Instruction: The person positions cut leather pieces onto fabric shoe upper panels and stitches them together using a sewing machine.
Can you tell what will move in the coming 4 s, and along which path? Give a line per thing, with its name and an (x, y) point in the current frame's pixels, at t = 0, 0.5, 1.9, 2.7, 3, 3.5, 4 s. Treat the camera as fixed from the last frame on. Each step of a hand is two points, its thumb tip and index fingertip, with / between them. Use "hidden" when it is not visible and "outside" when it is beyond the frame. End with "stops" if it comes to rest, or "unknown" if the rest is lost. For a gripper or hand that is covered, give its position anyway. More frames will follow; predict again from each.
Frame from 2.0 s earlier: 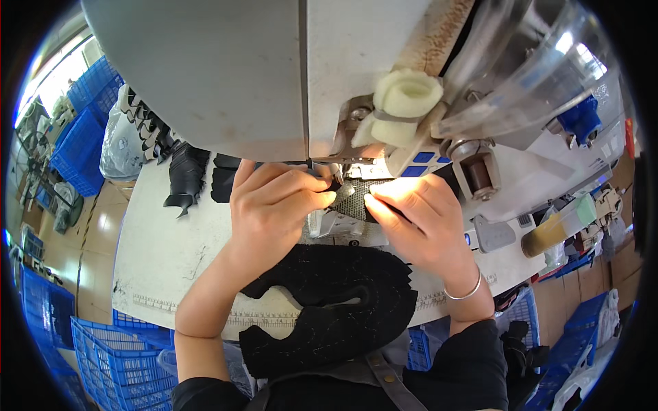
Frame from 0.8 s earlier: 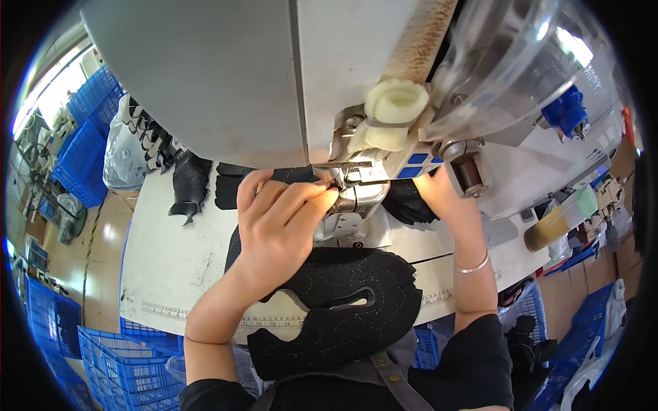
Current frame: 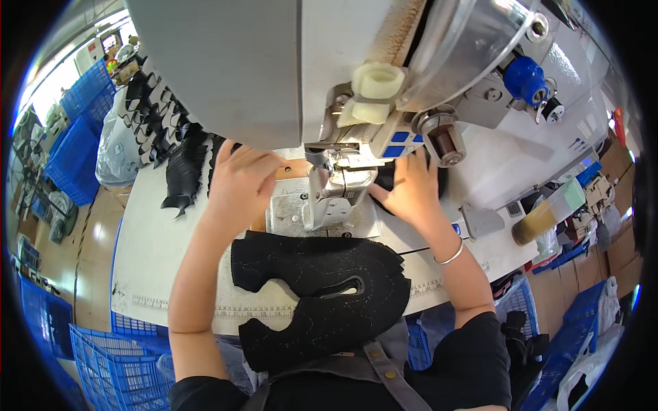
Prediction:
black mesh shoe upper panel: (403, 183) (434, 175) stops
black mesh shoe upper panel: (339, 275) (315, 281) (323, 233) (320, 228) (325, 231) (322, 223) (297, 221)
small pointed black leather piece: (178, 197) (186, 204) (321, 201) (315, 182) (325, 196) (321, 185) (299, 174)
left hand: (266, 172)/(276, 166) (182, 216)/(177, 202) (317, 199)/(317, 180) (308, 188)/(308, 162) (303, 220)/(319, 202) (294, 200)/(313, 183) (293, 208)/(301, 168)
right hand: (370, 190)/(399, 152) (361, 279)/(364, 241) (358, 201)/(362, 184) (361, 183)/(362, 185) (357, 204)/(357, 184) (358, 197)/(356, 186) (362, 208)/(353, 192)

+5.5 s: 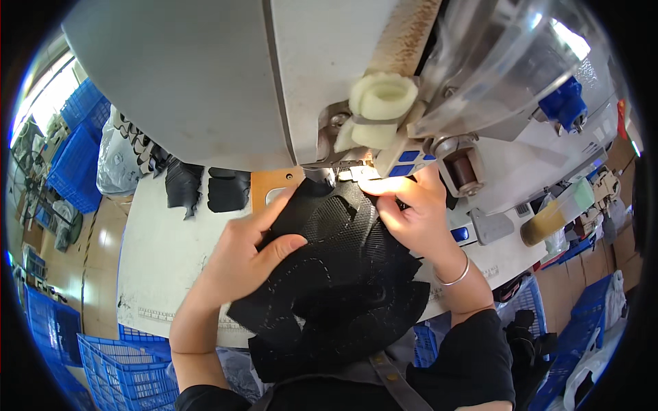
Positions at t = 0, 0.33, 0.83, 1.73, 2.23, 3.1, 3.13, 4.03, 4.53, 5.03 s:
black mesh shoe upper panel: (329, 262) (338, 228) (348, 199) (356, 205) (329, 246) (332, 229) (333, 229) (303, 230) (307, 232) (320, 228)
small pointed black leather piece: (321, 203) (325, 203) (331, 194) hidden hidden hidden hidden hidden hidden hidden
long black leather strip: hidden hidden hidden hidden hidden hidden hidden (227, 200) (226, 195) (318, 224)
left hand: (303, 242)/(289, 187) (327, 245)/(311, 207) (306, 226)/(325, 200) (306, 206)/(313, 187) (318, 214)/(344, 192) (310, 203)/(321, 191) (310, 202)/(320, 191) (219, 213)/(227, 174) (215, 204)/(215, 193) (312, 243)/(317, 235)
right hand: (383, 194)/(364, 184) (375, 206)/(364, 194) (351, 224)/(351, 211) (325, 232)/(329, 210) (384, 260)/(365, 246) (349, 235)/(350, 236) (350, 235)/(349, 232) (344, 227)/(342, 223) (359, 227)/(354, 219) (369, 229)/(363, 221)

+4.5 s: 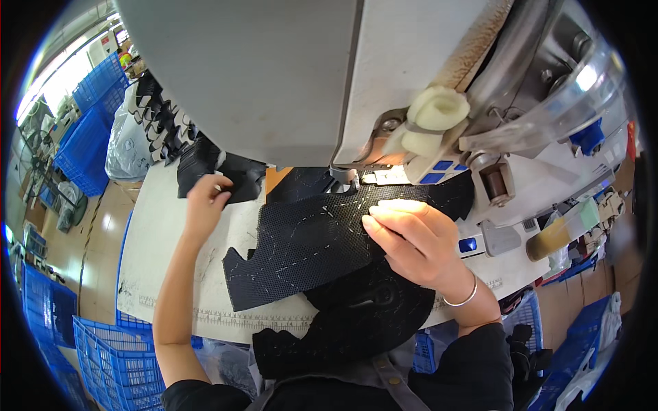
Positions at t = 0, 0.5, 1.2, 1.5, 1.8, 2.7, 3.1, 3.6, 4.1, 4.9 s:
black mesh shoe upper panel: (324, 231) (334, 230) (356, 219) (360, 218) (364, 216) (322, 235) (324, 244) (320, 235) (326, 199) (360, 201)
long black leather strip: (239, 188) (337, 224) (342, 233) (345, 233) (342, 231) (336, 250) (350, 249) (348, 228) (357, 200) (344, 194)
left hand: (227, 197)/(227, 186) (328, 243)/(335, 235) (335, 237)/(345, 225) (336, 238)/(345, 225) (341, 240)/(337, 208) (353, 205)/(340, 219) (351, 196)/(348, 209) (351, 195)/(342, 186) (337, 241)/(353, 220) (323, 193)/(332, 195)
right hand: (376, 230)/(373, 222) (385, 232)/(381, 224) (346, 267)/(342, 263) (347, 264)/(341, 264) (361, 250)/(354, 273) (367, 248)/(361, 277) (379, 231)/(374, 256) (381, 207)/(377, 236) (365, 229)/(360, 247) (384, 224)/(378, 216)

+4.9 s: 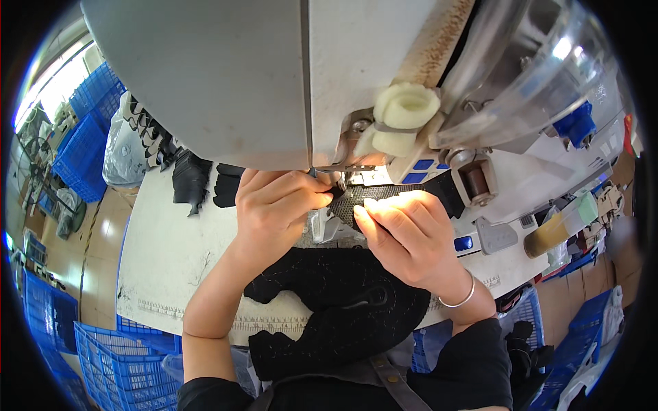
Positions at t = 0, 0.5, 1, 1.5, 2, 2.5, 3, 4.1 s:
black mesh shoe upper panel: (347, 202) (281, 185) (366, 193) (414, 198) (426, 198) stops
black mesh shoe upper panel: (352, 293) (352, 293) (352, 293) (352, 293) (336, 295) (309, 285) (301, 314) (326, 262)
small pointed black leather piece: (189, 199) (189, 199) (189, 199) (190, 202) (191, 203) (202, 209) (329, 269) (324, 201)
left hand: (312, 195)/(321, 197) (321, 222)/(336, 203) (276, 170)/(285, 161) (238, 173)/(238, 159) (184, 218)/(181, 203) (190, 221)/(195, 213) (326, 252)/(333, 232) (318, 195)/(322, 169)
right hand: (374, 225)/(367, 216) (388, 203)/(387, 194) (392, 139)/(398, 124) (422, 219)/(421, 187) (376, 296)/(372, 248) (381, 264)/(385, 250) (362, 256)/(358, 240) (374, 195)/(377, 198)

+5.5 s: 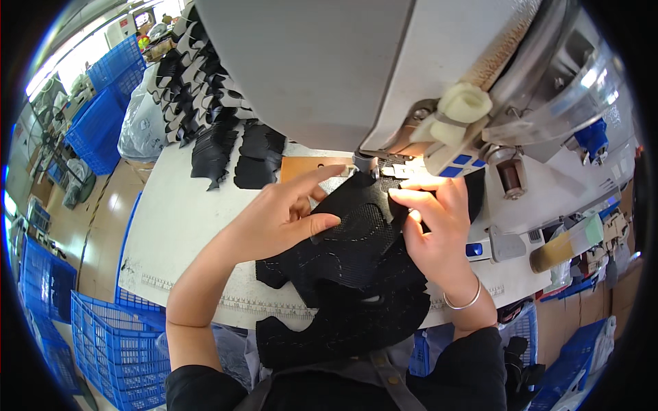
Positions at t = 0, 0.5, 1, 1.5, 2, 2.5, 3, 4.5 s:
black mesh shoe upper panel: (344, 247) (341, 252) (354, 258) (357, 249) (377, 206) (385, 190) (386, 200) (357, 222)
small pointed black leather piece: (355, 200) (351, 207) (357, 205) (354, 196) (369, 191) hidden hidden hidden
left hand: (321, 213)/(335, 169) (326, 248)/(332, 188) (337, 257)/(329, 194) (328, 232)/(323, 172) (360, 235)/(370, 199) (330, 206)/(360, 189) (343, 200)/(354, 183) (331, 208)/(331, 195)
right hand: (410, 212)/(397, 192) (421, 210)/(408, 196) (415, 209)/(407, 192) (410, 206)/(401, 188) (393, 210)/(393, 201) (375, 225)/(381, 208) (356, 223)/(365, 204) (404, 223)/(401, 200)

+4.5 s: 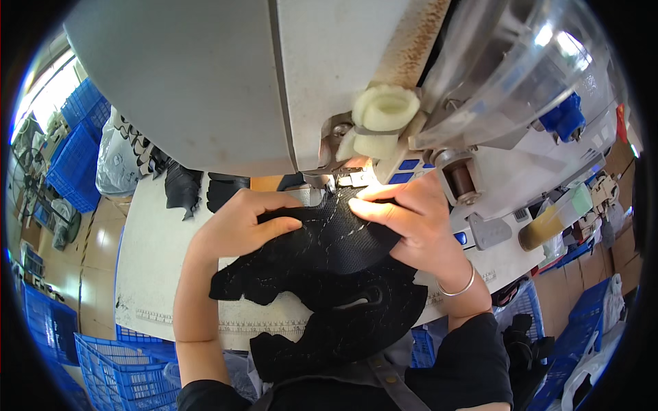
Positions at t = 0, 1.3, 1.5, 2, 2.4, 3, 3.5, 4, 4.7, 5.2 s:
black mesh shoe upper panel: (324, 234) (328, 224) (337, 220) (339, 218) (331, 219) (306, 239) (304, 246) (302, 243) (290, 211) (296, 198)
long black leather strip: (226, 197) (314, 249) (321, 249) (325, 243) (316, 234) (307, 259) (325, 256) (332, 240) (343, 201) (319, 199)
left hand: (297, 223)/(296, 209) (310, 255)/(319, 239) (314, 248)/(323, 236) (319, 248)/(328, 234) (326, 233)/(308, 190) (331, 208)/(318, 214) (330, 202)/(330, 211) (331, 196)/(327, 197) (338, 249)/(343, 222) (314, 230)/(332, 215)
right hand: (373, 227)/(364, 205) (327, 293)/(326, 274) (327, 281)/(325, 266) (333, 269)/(328, 272) (348, 257)/(349, 278) (339, 259)/(337, 289) (355, 240)/(355, 261) (363, 210)/(364, 236) (356, 209)/(358, 236) (395, 212)/(380, 199)

